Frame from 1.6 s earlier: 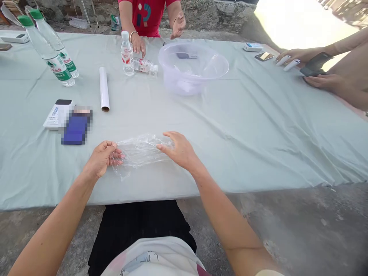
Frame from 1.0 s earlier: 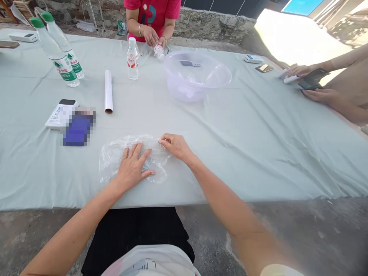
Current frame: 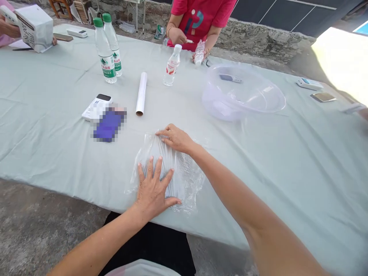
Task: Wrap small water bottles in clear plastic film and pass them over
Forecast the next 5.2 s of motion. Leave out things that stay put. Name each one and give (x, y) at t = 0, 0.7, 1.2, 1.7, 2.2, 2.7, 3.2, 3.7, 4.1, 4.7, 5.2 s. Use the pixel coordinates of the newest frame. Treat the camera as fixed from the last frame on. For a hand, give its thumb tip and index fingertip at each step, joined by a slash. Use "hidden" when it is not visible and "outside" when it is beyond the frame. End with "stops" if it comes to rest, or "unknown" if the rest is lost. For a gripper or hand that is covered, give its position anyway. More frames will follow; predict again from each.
small water bottle with red label: (172, 66) (173, 72) (174, 76) (250, 111) (190, 223) (195, 181) (191, 176) (188, 176) (186, 172) (181, 166) (174, 172)
clear plastic film sheet: (168, 170) (170, 151) (164, 162) (165, 174) (161, 165) (164, 170) (164, 172) (166, 176) (171, 177) (166, 169) (149, 168)
left hand: (180, 201)/(172, 168) (175, 173)/(174, 167) (181, 188)/(168, 165) (180, 198)/(167, 167) (170, 188)/(167, 167) (177, 200)/(167, 171) (163, 197)/(158, 176) (176, 190)/(177, 178) (189, 183)/(189, 171) (197, 180)/(200, 180) (157, 137)/(161, 130)

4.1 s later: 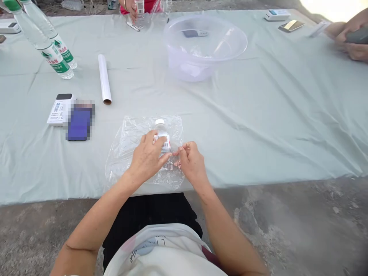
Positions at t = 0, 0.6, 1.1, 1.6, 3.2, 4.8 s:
small water bottle with red label: (163, 144) (149, 140) (148, 148) (145, 150) (108, 142) (137, 19)
clear plastic film sheet: (147, 153) (136, 147) (133, 153) (133, 153) (101, 142) (136, 18)
left hand: (167, 153)/(166, 143) (163, 147)/(170, 147) (131, 122)/(134, 114) (113, 136)/(115, 123) (83, 132)/(85, 124) (139, 115)/(140, 110)
right hand: (180, 147)/(182, 150) (136, 164)/(135, 153) (123, 202)/(119, 190) (144, 161)/(142, 148) (126, 143)/(125, 136) unknown

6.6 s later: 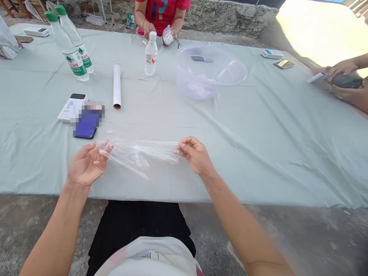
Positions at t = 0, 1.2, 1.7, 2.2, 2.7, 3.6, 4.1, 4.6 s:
small water bottle with red label: (151, 54) (151, 54) (152, 55) (158, 89) (167, 142) (168, 145) stops
clear plastic film sheet: (141, 156) (155, 156) (152, 151) (148, 156) (147, 159) (150, 158) (161, 146) (161, 145)
left hand: (99, 149)/(105, 142) (132, 177)/(145, 142) (124, 175)/(147, 143) (123, 172)/(145, 145) (123, 170)/(143, 142) (126, 153)/(135, 136) (174, 128)/(186, 129) (164, 124)/(170, 127)
right hand: (179, 144)/(181, 146) (185, 116)/(183, 118) (146, 61)/(152, 53) unknown

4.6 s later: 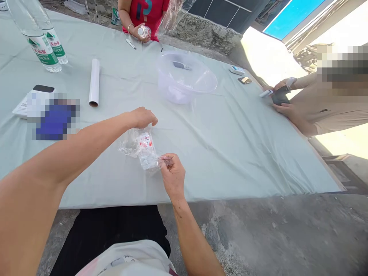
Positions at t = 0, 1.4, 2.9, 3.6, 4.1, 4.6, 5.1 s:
small water bottle with red label: (146, 147) (119, 155) (116, 159) (122, 158) (126, 155) (117, 162) (126, 157)
clear plastic film sheet: (140, 147) (120, 149) (122, 156) (126, 150) (129, 147) (129, 158) (141, 159)
left hand: (143, 126)/(149, 129) (102, 132)/(100, 132) (109, 137)/(106, 134) (98, 129)/(97, 127) (113, 121)/(107, 124) (108, 116)/(109, 115) (131, 132)/(118, 135)
right hand: (160, 160)/(160, 160) (120, 163)/(132, 142) (123, 175)/(125, 156) (136, 172)/(131, 162) (139, 167)/(138, 157) (117, 151)/(113, 140) (138, 143)/(137, 131)

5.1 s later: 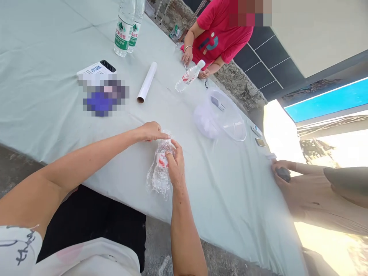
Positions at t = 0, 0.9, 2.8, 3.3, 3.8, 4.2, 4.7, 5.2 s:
small water bottle with red label: (189, 77) (189, 77) (189, 77) (190, 72) (180, 106) (162, 157) (157, 154) (159, 153)
small water bottle with red label: (163, 163) (139, 160) (199, 90) (209, 66) stops
clear plastic film sheet: (161, 166) (138, 155) (199, 91) (211, 65) stops
clear plastic film sheet: hidden hidden hidden hidden hidden hidden (230, 112) (205, 146)
left hand: (169, 140)/(157, 137) (147, 183)/(142, 159) (156, 134)/(159, 129) (154, 133)/(156, 124) (160, 133)/(156, 108) (167, 158)/(171, 137) (166, 145)/(167, 137) (173, 137)/(172, 116)
right hand: (168, 152)/(170, 140) (146, 135)/(137, 131) (208, 67)/(208, 72) (195, 68)/(197, 58) (183, 113)/(181, 107) (217, 114)/(212, 114) (232, 108)/(232, 103) (193, 160)/(184, 153)

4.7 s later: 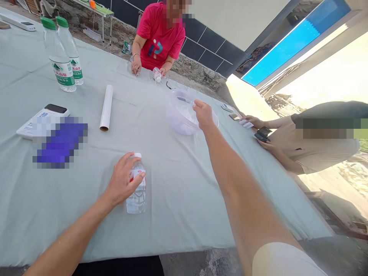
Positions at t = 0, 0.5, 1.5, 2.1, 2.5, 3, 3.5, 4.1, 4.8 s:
clear plastic film sheet: (192, 113) (175, 164) (161, 181) (167, 201) (171, 200) (176, 201) (177, 194) (175, 196) (171, 197)
left hand: (141, 172)/(142, 162) (137, 171)/(135, 143) (144, 176)/(147, 177) (170, 213)/(174, 193) (173, 197)/(176, 190) (178, 204)/(175, 184) (177, 205)/(172, 184) (176, 205)/(171, 185) (174, 206)/(168, 186)
right hand: (192, 109)/(190, 104) (168, 184)/(158, 179) (178, 178)/(177, 177) (200, 193)/(200, 197) (203, 197)/(202, 200) (188, 184)/(188, 180) (212, 165)/(214, 164) (160, 157)/(168, 162) (122, 180)/(132, 157)

